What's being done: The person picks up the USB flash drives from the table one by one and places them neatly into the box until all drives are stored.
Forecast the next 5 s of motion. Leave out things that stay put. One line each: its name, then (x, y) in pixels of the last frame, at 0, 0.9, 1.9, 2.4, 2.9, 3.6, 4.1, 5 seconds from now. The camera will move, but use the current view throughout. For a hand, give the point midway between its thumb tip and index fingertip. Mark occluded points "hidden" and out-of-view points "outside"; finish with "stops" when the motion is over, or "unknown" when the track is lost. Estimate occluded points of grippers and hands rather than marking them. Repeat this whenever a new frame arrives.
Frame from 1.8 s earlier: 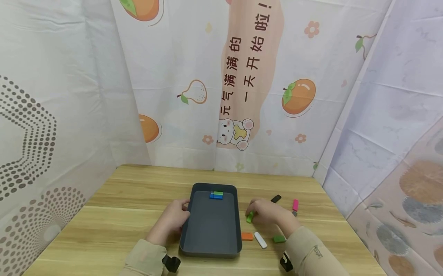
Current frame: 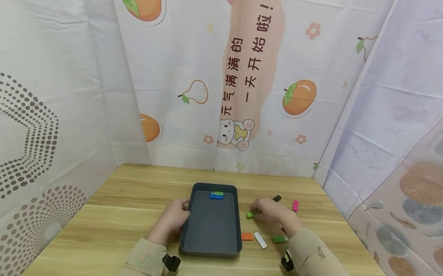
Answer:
light green USB flash drive: (251, 215) (251, 200) (248, 193) (238, 187) (229, 184) (222, 183) (219, 187) (214, 195)
right hand: (252, 218) (250, 205) (246, 197) (237, 191) (229, 188) (221, 186) (219, 191) (214, 199)

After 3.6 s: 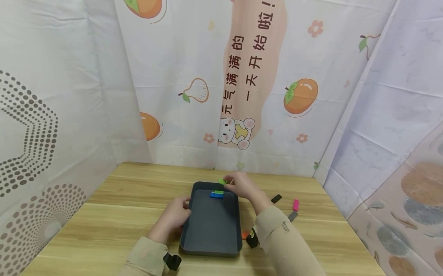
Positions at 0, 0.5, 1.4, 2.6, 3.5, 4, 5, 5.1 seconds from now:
light green USB flash drive: (223, 182) (220, 187) (214, 194) (213, 199) stops
right hand: (222, 186) (219, 190) (214, 198) (215, 203) (215, 202) (216, 201) (221, 189) (222, 188)

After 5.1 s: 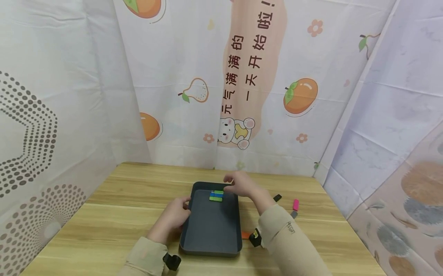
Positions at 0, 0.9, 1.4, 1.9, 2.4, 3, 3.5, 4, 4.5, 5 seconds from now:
right hand: (222, 188) (235, 185) (242, 192) (246, 202) (247, 216) (246, 230) (246, 239) (246, 239) (246, 236) (250, 234)

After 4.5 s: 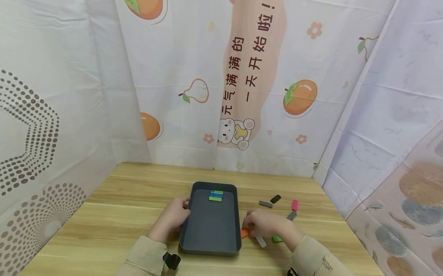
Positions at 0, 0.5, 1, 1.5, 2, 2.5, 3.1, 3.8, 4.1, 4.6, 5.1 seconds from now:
orange USB flash drive: (245, 232) (246, 230) (247, 230) (247, 230) (247, 229) (250, 223) (256, 211) (256, 205) (251, 201) (245, 195) (236, 190)
right hand: (245, 236) (249, 233) (247, 234) (245, 234) (247, 234) (250, 228) (255, 216) (254, 210) (250, 206) (242, 199) (234, 194)

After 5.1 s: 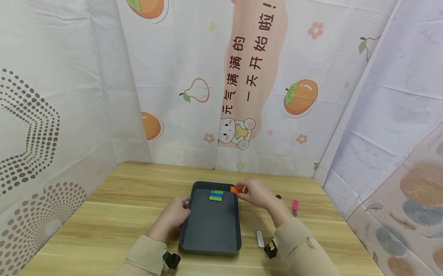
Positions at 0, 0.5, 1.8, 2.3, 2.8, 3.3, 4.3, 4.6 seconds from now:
orange USB flash drive: (236, 189) (229, 188) (216, 199) (214, 201) stops
right hand: (234, 194) (226, 191) (215, 203) (213, 205) (213, 205) (213, 206) (214, 204) (216, 200)

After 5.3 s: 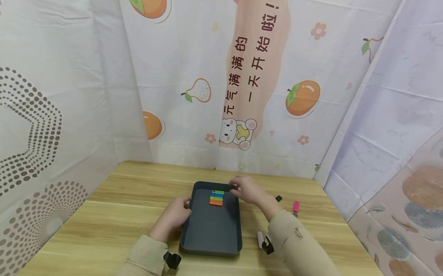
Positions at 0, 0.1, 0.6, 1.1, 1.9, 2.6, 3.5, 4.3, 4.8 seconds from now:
right hand: (228, 190) (230, 189) (242, 184) (252, 181) (265, 183) (270, 190) (270, 203) (269, 208) (266, 210)

